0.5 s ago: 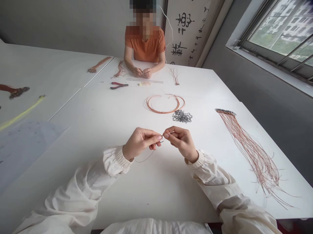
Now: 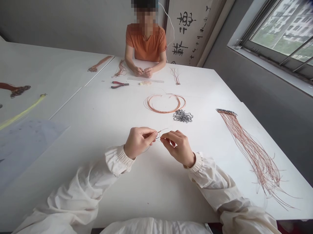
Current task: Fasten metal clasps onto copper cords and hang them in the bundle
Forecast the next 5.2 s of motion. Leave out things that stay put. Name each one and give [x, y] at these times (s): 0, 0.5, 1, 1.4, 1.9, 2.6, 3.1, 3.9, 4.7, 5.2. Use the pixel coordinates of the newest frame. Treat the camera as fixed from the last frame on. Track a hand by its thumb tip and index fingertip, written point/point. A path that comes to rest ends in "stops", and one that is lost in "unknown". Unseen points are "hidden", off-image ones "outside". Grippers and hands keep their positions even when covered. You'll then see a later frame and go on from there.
thin copper cord: [163, 132] [164, 143] [163, 132] [163, 140] [163, 136] [163, 139] [158, 127] [155, 133] [156, 136] [156, 157]
small dark metal hook clasp: [158, 134] [163, 146] [158, 134] [161, 144] [160, 137] [162, 143] [158, 137] [150, 118] [150, 121] [157, 131]
left hand: [158, 134]/[157, 141] [163, 146]/[162, 152] [158, 135]/[158, 141] [162, 143]/[160, 152] [159, 137]/[159, 144] [162, 141]/[163, 148] [159, 136]/[160, 142] [149, 121]/[151, 124] [148, 122]/[148, 128] [157, 130]/[157, 137]
right hand: [164, 140]/[161, 142] [165, 139]/[165, 141] [164, 140]/[164, 143] [165, 138]/[164, 141] [164, 141]/[164, 143] [165, 138]/[165, 139] [162, 138]/[159, 140] [166, 138]/[167, 140] [174, 131]/[172, 126] [161, 130]/[161, 132]

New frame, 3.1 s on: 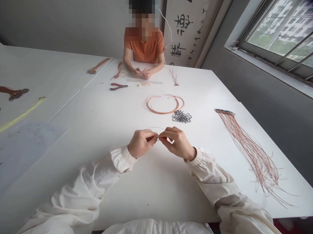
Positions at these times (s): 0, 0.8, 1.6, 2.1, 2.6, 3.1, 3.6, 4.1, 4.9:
thin copper cord: [157, 128] [155, 134] [156, 137] [156, 157] [156, 160] [158, 132] [201, 112] [203, 142] [168, 154]
small dark metal hook clasp: [158, 138] [149, 119] [149, 122] [156, 132] [158, 133] [151, 127] [145, 123] [150, 126] [155, 132]
left hand: [159, 137]/[159, 143] [148, 122]/[150, 125] [148, 123]/[148, 129] [156, 131]/[156, 137] [159, 134]/[159, 141] [152, 128]/[152, 136] [145, 122]/[146, 129] [149, 126]/[149, 133] [155, 132]/[158, 130]
right hand: [162, 138]/[159, 141] [166, 139]/[166, 141] [173, 132]/[171, 127] [160, 131]/[161, 133] [160, 133]/[160, 135] [177, 121]/[177, 124] [262, 105]/[264, 105] [262, 107]/[249, 116] [161, 130]/[161, 133]

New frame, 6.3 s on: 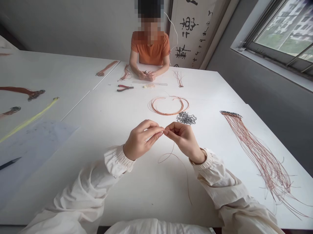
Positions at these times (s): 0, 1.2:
left hand: [160, 134]/[166, 130] [160, 135]/[163, 136]
right hand: [164, 131]/[167, 135] [174, 138]/[175, 142]

